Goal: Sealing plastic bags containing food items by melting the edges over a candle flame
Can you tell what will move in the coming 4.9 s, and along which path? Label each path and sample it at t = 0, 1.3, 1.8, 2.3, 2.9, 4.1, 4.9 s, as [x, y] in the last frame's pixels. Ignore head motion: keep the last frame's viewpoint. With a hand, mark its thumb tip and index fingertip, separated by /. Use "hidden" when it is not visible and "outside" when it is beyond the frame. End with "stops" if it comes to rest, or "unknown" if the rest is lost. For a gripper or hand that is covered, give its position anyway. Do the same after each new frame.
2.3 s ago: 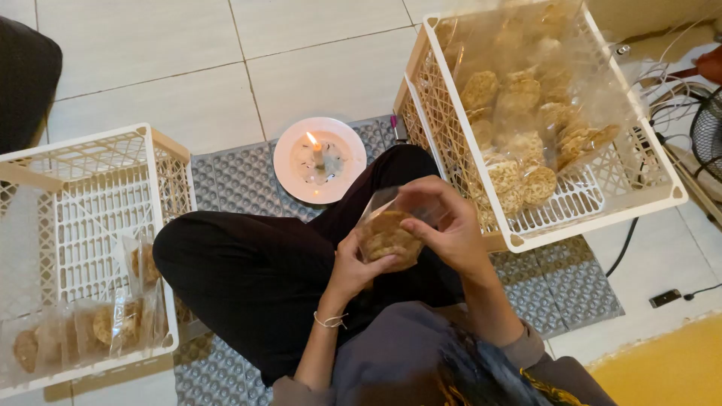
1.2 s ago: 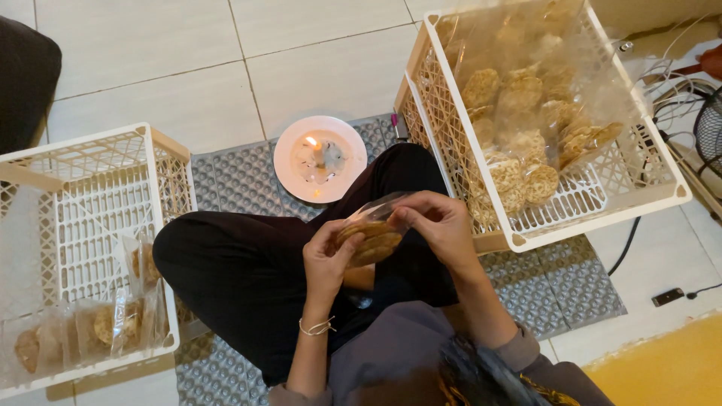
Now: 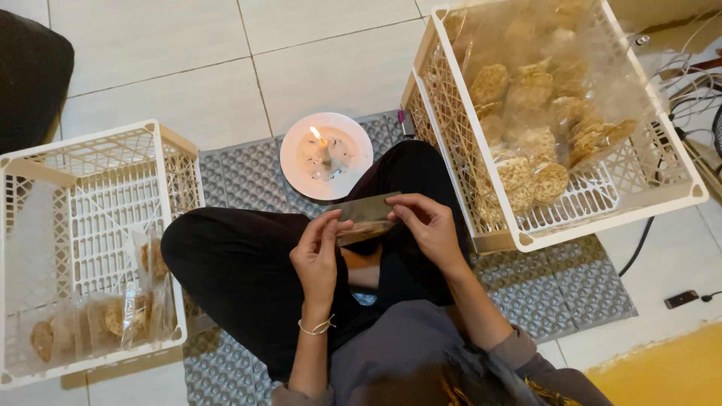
clear plastic bag of round crackers: [364, 220] [360, 234] [368, 237] [371, 239] [369, 238] [365, 242] [370, 234]
left hand: [336, 221]/[341, 212] [330, 226]/[340, 219] [364, 226]/[361, 227] stops
right hand: [395, 207]/[388, 198] [384, 220]/[382, 213] [381, 225]/[375, 220] [379, 226]/[375, 220] [379, 226]/[375, 212] [372, 237]/[368, 225] [379, 221]/[373, 218]

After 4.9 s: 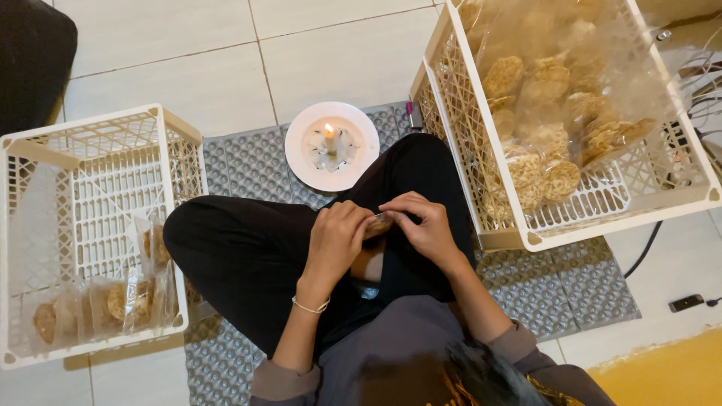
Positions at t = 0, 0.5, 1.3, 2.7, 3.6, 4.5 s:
clear plastic bag of round crackers: [377, 224] [374, 219] [366, 204] [318, 172] stops
left hand: [374, 218]/[371, 220] [369, 213]/[367, 215] [327, 189]/[330, 187] [280, 147]/[282, 156] stops
right hand: [387, 212]/[381, 208] [387, 211]/[380, 211] [384, 175]/[378, 180] [327, 134]/[325, 141] stops

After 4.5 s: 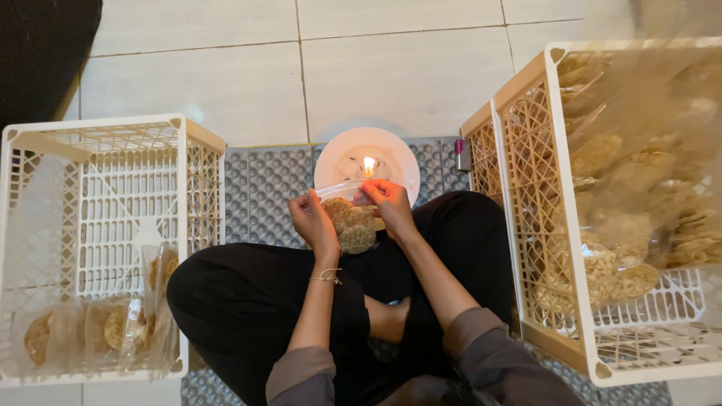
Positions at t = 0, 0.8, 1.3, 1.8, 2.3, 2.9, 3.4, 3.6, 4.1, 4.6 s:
left hand: [309, 189]/[312, 199] [309, 190]/[313, 198] [312, 188]/[314, 197] [316, 187]/[318, 195] [318, 186]/[321, 195] [323, 185]/[325, 193] [324, 185]/[326, 193] [324, 185]/[327, 193] [318, 188]/[319, 196] [314, 190]/[318, 199]
right hand: [362, 183]/[359, 184] [362, 182]/[357, 185] [365, 182]/[360, 186] [368, 180]/[363, 184] [373, 181]/[367, 184] [377, 180]/[372, 186] [378, 180]/[373, 186] [378, 180]/[374, 187] [372, 182]/[367, 188] [368, 185]/[365, 186]

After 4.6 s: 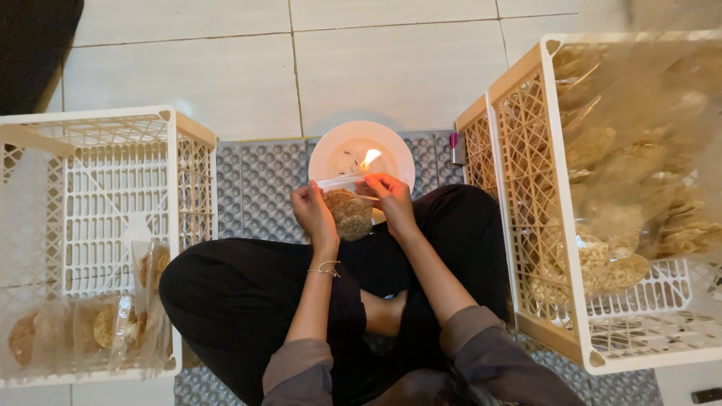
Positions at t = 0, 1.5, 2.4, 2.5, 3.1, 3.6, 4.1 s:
left hand: [310, 182]/[314, 192] [324, 177]/[325, 186] [330, 177]/[330, 184] [334, 174]/[336, 183] [331, 177]/[331, 184] [323, 175]/[324, 183] [317, 175]/[318, 184]
right hand: [364, 177]/[361, 178] [375, 185]/[383, 170] [374, 187]/[377, 179] [373, 188]/[375, 178] [379, 183]/[384, 169] [382, 180]/[387, 167] [374, 177]/[371, 184]

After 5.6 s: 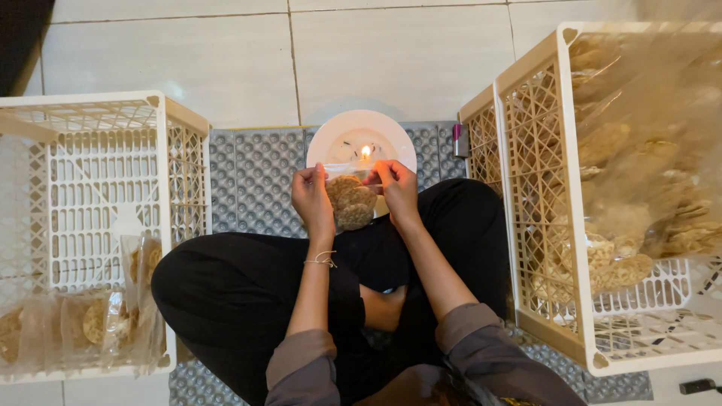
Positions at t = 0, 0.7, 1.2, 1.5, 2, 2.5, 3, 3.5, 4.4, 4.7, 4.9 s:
clear plastic bag of round crackers: [351, 198] [355, 198] [358, 198] [359, 199] [357, 202] [354, 205] [353, 206] [355, 209] [361, 210] [354, 207] [355, 206]
left hand: [318, 163]/[320, 173] [325, 163]/[325, 170] [328, 163]/[329, 169] [331, 162]/[331, 168] [328, 166]/[329, 172] [328, 167]/[330, 175] [332, 168]/[334, 174] [350, 175]/[350, 179] [356, 178]/[356, 178] [340, 170]/[341, 173] [340, 172]/[339, 175]
right hand: [375, 165]/[370, 173] [382, 165]/[378, 172] [385, 166]/[381, 172] [389, 167]/[384, 171] [389, 167]/[381, 168] [380, 173]/[376, 176] [368, 185]/[372, 175] [367, 194]/[373, 185] [372, 187]/[376, 180] [382, 179]/[383, 181] [384, 175]/[383, 180]

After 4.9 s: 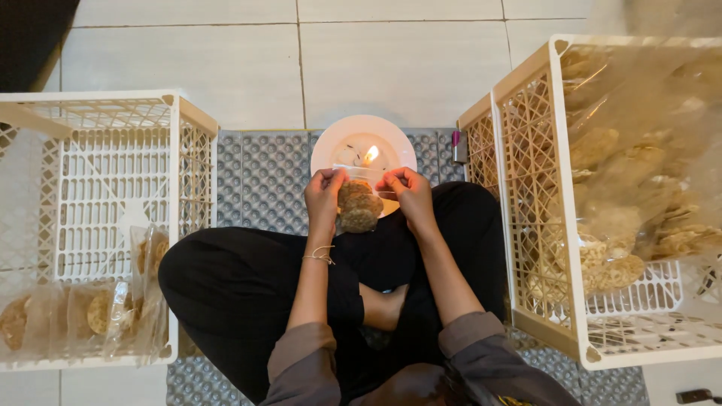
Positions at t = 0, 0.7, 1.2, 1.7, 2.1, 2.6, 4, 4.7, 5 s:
left hand: [344, 170]/[343, 173] [340, 162]/[338, 165] [340, 160]/[338, 165] [340, 159]/[339, 163] [343, 160]/[341, 163] [351, 160]/[347, 163] [365, 171]/[362, 177] [363, 170]/[360, 174] [355, 165]/[353, 169]

